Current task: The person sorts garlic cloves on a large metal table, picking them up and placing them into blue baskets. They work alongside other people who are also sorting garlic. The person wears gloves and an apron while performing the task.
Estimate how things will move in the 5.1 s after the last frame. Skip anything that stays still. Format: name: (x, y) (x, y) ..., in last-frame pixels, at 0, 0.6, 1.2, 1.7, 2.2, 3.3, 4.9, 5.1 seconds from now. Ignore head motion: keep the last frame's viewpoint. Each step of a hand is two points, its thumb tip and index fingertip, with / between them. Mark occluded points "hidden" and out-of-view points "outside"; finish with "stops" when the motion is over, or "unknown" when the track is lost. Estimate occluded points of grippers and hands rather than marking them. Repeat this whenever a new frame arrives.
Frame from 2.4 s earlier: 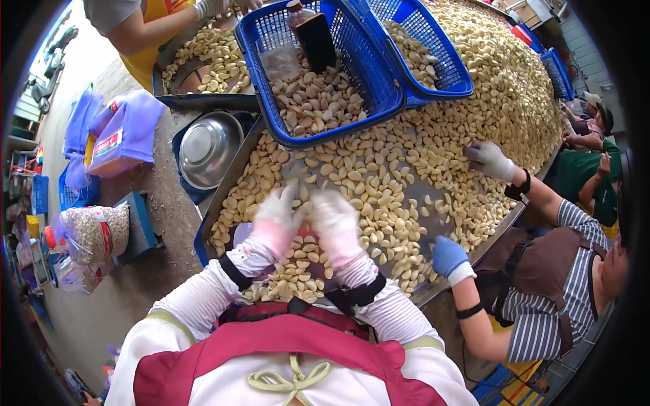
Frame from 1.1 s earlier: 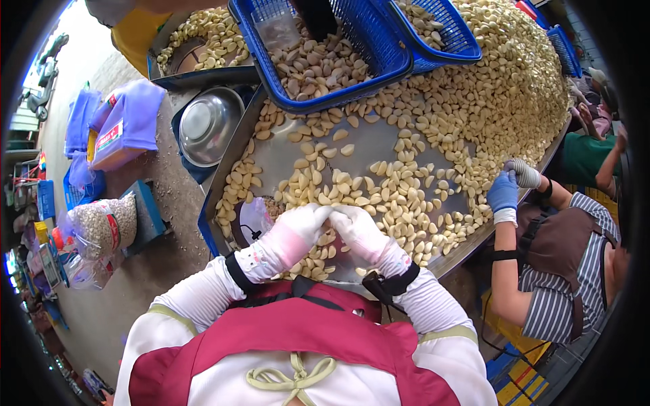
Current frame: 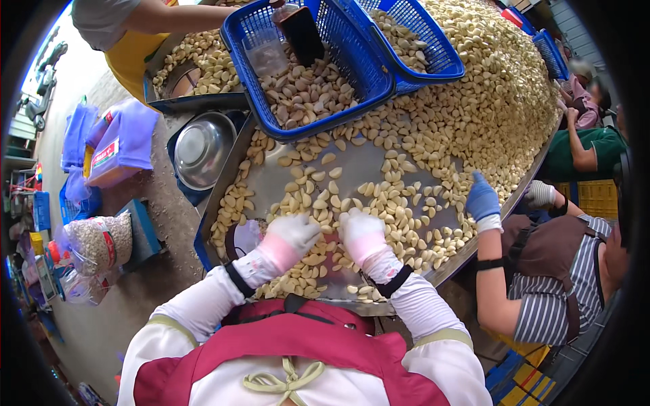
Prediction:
peeled garlic cloves: (325, 213) (340, 216) (341, 223) (315, 192) (316, 259) (356, 184) (330, 217) (330, 232)
left hand: (314, 234)/(310, 232) (321, 209)/(319, 207) (375, 126)/(375, 112) (288, 213)/(290, 165) (289, 210)/(292, 180) (304, 210)/(312, 184) (272, 215)/(285, 189) (304, 238)/(304, 236)
right hand: (345, 224)/(348, 221) (362, 212)/(368, 186) (376, 173)/(378, 165) (331, 194)/(341, 145) (360, 232)/(361, 187) (420, 120)/(450, 104) (361, 273)/(377, 260) (351, 245)/(353, 242)

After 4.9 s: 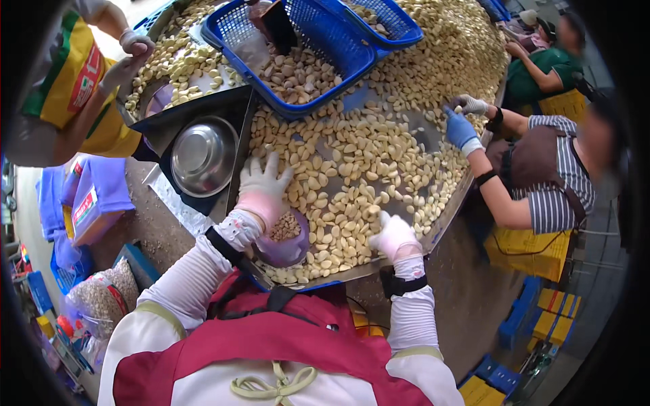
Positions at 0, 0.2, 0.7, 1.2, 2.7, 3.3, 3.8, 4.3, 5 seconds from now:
peeled garlic cloves: (340, 188) (342, 202) (341, 193) (322, 183) (313, 172) (326, 168) (302, 209) (290, 233) (376, 182)
left hand: (288, 200)/(293, 172) (322, 214)/(321, 213) (319, 207)/(320, 201) (308, 222)/(302, 220) (298, 176)/(295, 171) (299, 169)/(295, 130) (275, 231)/(277, 223) (306, 176)/(309, 170) (358, 197)/(360, 178)
right hand: (384, 231)/(392, 215) (367, 208)/(366, 205) (363, 208)/(360, 202) (330, 224)/(334, 224) (316, 172)/(311, 173) (343, 129)/(372, 110) (319, 246)/(315, 213) (306, 253)/(315, 217) (403, 210)/(400, 210)

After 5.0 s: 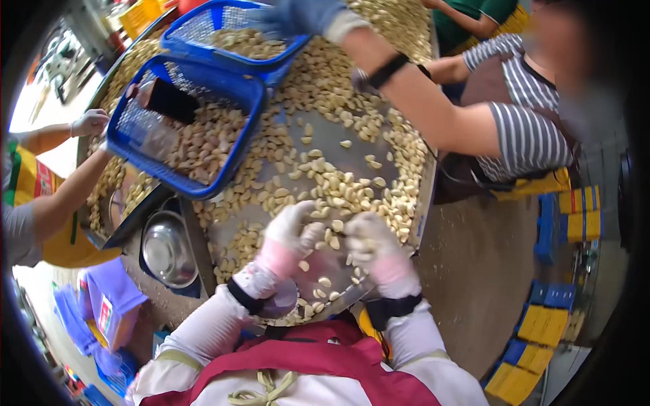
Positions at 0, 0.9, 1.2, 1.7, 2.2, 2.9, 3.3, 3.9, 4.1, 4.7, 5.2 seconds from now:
peeled garlic cloves: (330, 208) (338, 229) (274, 290) (251, 203) (280, 209) (283, 242) (288, 227) (292, 234) (292, 242) (305, 199) (305, 199)
left hand: (318, 232)/(312, 212) (304, 244)/(309, 208) (259, 298)/(252, 267) (247, 226)/(231, 192) (257, 223)/(243, 188) (251, 245)/(253, 230) (249, 229)/(248, 209) (270, 246)/(272, 224) (279, 230)/(277, 216) (279, 253)/(271, 242) (251, 239)/(252, 231)
right hand: (367, 227)/(364, 227) (360, 257)/(364, 221) (289, 299)/(278, 273) (261, 208)/(258, 172) (292, 82)/(300, 68) (300, 250)/(298, 231) (316, 192)/(312, 191) (296, 197)/(295, 195) (299, 207)/(299, 200) (272, 254)/(283, 251) (208, 258)/(199, 250)

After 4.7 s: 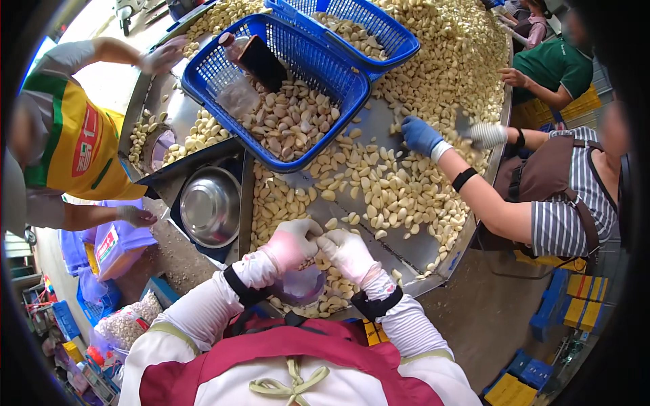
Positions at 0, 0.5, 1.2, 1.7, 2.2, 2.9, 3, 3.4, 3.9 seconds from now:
left hand: (322, 245)/(315, 232) (296, 224)/(298, 216) (235, 271)/(230, 262) (117, 341)/(116, 342) (145, 336)/(146, 333) (174, 321)/(176, 314) (178, 314)/(180, 307) (220, 302)/(221, 291) (238, 257)/(241, 245)
right hand: (316, 245)/(325, 244) (266, 232)/(258, 222) (262, 236)/(241, 227) (129, 330)/(122, 332) (134, 328)/(132, 329) (200, 352)/(199, 348) (215, 355)/(211, 349) (332, 330)/(330, 322) (272, 249)/(269, 241)

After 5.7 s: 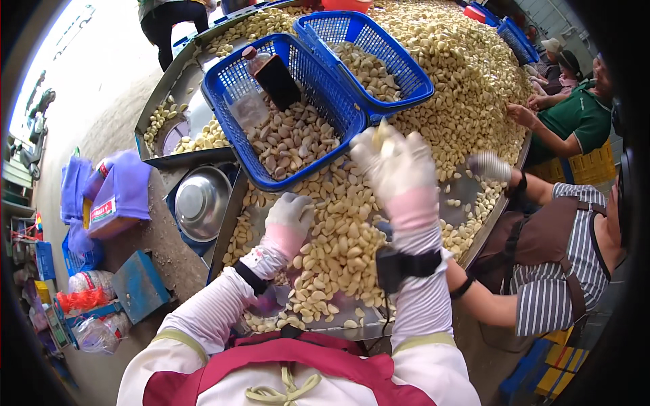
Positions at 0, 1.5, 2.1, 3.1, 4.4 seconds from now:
peeled garlic cloves: (330, 244) (336, 242) (340, 275) (319, 313) (318, 301)
left hand: (312, 211)/(307, 199) (316, 225)/(315, 225) (322, 298)/(325, 294) (300, 316)/(300, 313) (328, 256)/(328, 246)
right hand: (387, 140)/(377, 142) (373, 208)/(373, 203) (378, 262)/(377, 260) (335, 311)/(335, 308) (340, 254)/(334, 245)

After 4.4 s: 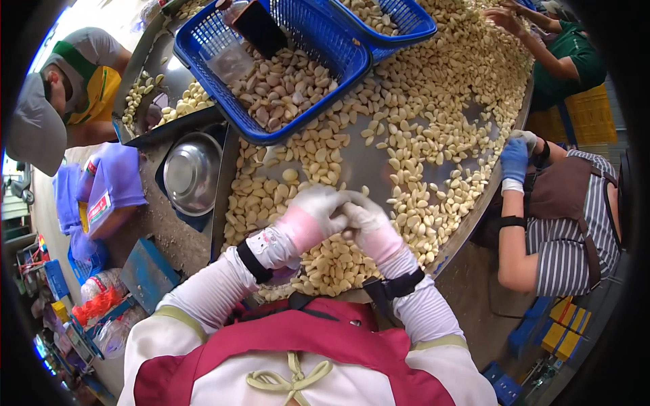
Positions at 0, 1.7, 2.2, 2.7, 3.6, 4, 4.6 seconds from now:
peeled garlic cloves: (333, 264) (371, 243) (331, 258) (328, 232) (277, 262) (300, 222) (316, 202)
left hand: (338, 213)/(337, 201) (339, 265)/(349, 248) (279, 263)/(277, 238) (279, 175)/(274, 160) (275, 214)/(267, 203) (271, 196)/(273, 181) (284, 192)/(284, 158)
right hand: (351, 208)/(343, 199) (417, 223)/(425, 206) (367, 276)/(365, 256) (415, 61)/(416, 53) (298, 260)/(299, 216) (319, 192)/(313, 163) (396, 87)/(398, 75)

